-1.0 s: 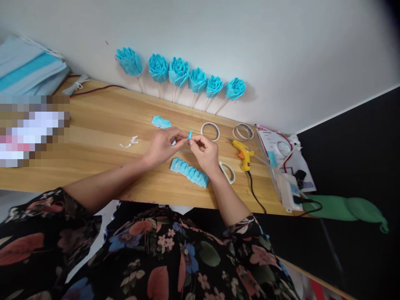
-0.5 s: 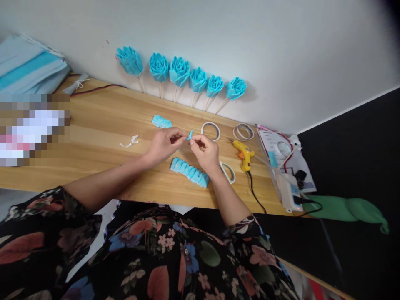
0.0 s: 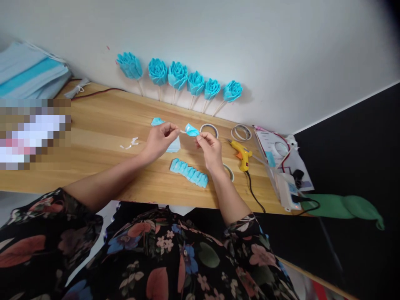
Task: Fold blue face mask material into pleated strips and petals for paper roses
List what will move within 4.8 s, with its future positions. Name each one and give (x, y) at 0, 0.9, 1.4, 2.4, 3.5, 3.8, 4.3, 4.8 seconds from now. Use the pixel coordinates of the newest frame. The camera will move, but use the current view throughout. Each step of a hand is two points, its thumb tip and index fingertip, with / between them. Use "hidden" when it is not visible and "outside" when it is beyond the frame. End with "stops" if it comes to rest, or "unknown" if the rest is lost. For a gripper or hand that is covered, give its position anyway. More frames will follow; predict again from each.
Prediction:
folded blue mask petal: (192, 131) (188, 135) (188, 137) (190, 136) (190, 146) (189, 145) (188, 139) (190, 138)
left hand: (179, 131)/(178, 134) (188, 140)/(182, 141) (191, 141)/(182, 144) (187, 134)/(182, 141) (190, 141)/(186, 146) (188, 142)/(184, 145) (187, 139)/(180, 142) (188, 144)/(179, 146)
right hand: (197, 136)/(196, 140) (193, 140)/(193, 144) (191, 139)/(190, 144) (192, 139)/(193, 145) (191, 139)/(192, 144) (190, 139)/(191, 144) (189, 141)/(191, 146) (188, 142)/(194, 148)

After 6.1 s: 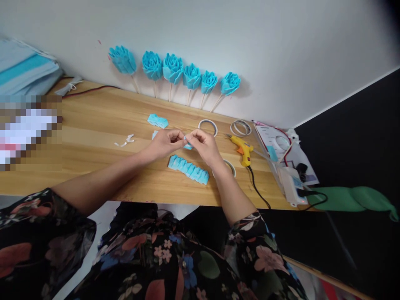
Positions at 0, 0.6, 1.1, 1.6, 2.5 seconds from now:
folded blue mask petal: (188, 144) (185, 131) (186, 130) (186, 127) (188, 131)
left hand: (188, 141)/(182, 144) (184, 130)/(175, 136) (183, 133)/(176, 137) (181, 127)/(177, 127) (183, 137)/(184, 137)
right hand: (187, 135)/(189, 142) (190, 132)/(191, 139) (194, 129)/(190, 138) (190, 134)/(189, 139) (188, 137)/(187, 141)

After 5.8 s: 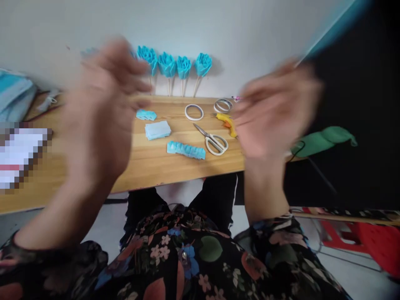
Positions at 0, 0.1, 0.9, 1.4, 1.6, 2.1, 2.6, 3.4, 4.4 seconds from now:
folded blue mask petal: hidden (197, 94) (177, 121) (170, 116) (171, 118) (172, 112) (171, 114) stops

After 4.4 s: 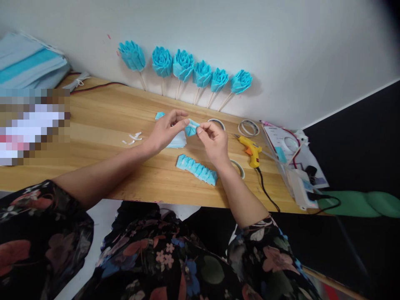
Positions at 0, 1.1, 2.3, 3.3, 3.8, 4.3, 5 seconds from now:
left hand: (188, 122)/(187, 119) (190, 132)/(186, 133) (185, 123)/(182, 127) (189, 128)/(189, 132) (188, 128)/(188, 132) (185, 130)/(186, 134) (167, 104)/(167, 107)
right hand: (197, 128)/(197, 132) (195, 133)/(194, 139) (195, 129)/(194, 135) (194, 131)/(194, 134) (194, 132)/(193, 136) (194, 131)/(194, 135) (202, 126)/(201, 130)

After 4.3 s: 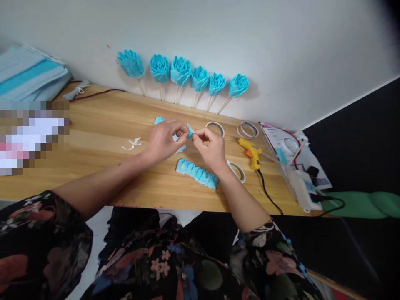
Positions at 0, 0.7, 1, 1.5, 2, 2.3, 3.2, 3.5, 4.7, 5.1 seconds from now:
folded blue mask petal: (189, 132) (195, 127) (192, 129) (191, 129) (190, 130) (188, 134) (194, 121) (194, 123) (202, 123) (200, 126)
short strip of blue petals: (159, 121) (159, 121) (159, 121) (159, 121) (159, 121) (159, 121) (159, 121) (159, 121) hidden (172, 118)
white tape backing strip: hidden (172, 106) (137, 130) (136, 140) hidden hidden hidden hidden hidden hidden
left hand: (184, 134)/(184, 138) (165, 110)/(166, 112) (133, 129)/(132, 131) (132, 138)/(128, 138) (175, 125)/(178, 125) (192, 122)/(190, 126) (191, 126)/(187, 124) (192, 128)/(189, 127) unknown
right hand: (193, 135)/(193, 139) (200, 130)/(200, 134) (198, 131)/(197, 134) (197, 131)/(196, 135) (195, 131)/(195, 136) (193, 133)/(195, 137) (201, 127)/(197, 128) (204, 125)/(198, 128) (208, 123)/(207, 123) (206, 125)/(205, 126)

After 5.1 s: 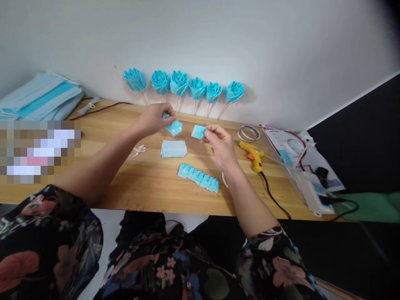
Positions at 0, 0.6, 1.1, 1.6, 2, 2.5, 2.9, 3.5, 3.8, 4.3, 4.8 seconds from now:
folded blue mask petal: (199, 132) (187, 147) (186, 148) (195, 139) (192, 141) (192, 140) (192, 139) (193, 143) stops
short strip of blue petals: (173, 126) (178, 134) (179, 137) (191, 124) (189, 125) (189, 124) (188, 124) (192, 129) stops
left hand: (174, 121)/(172, 120) (180, 131)/(180, 131) (181, 132)/(182, 133) (184, 116)/(190, 129) (191, 134)/(184, 141) (190, 130)/(185, 143) (191, 136)/(185, 144) (192, 140)/(186, 148) (191, 140)/(185, 146) stops
right hand: (204, 130)/(204, 132) (190, 143)/(190, 129) (189, 145)/(187, 137) (198, 136)/(200, 138) (196, 137)/(196, 134) (196, 136)/(194, 128) (197, 135)/(195, 128) (193, 139)/(198, 144) (195, 138)/(196, 142) (194, 139)/(196, 143) (196, 139)/(199, 143)

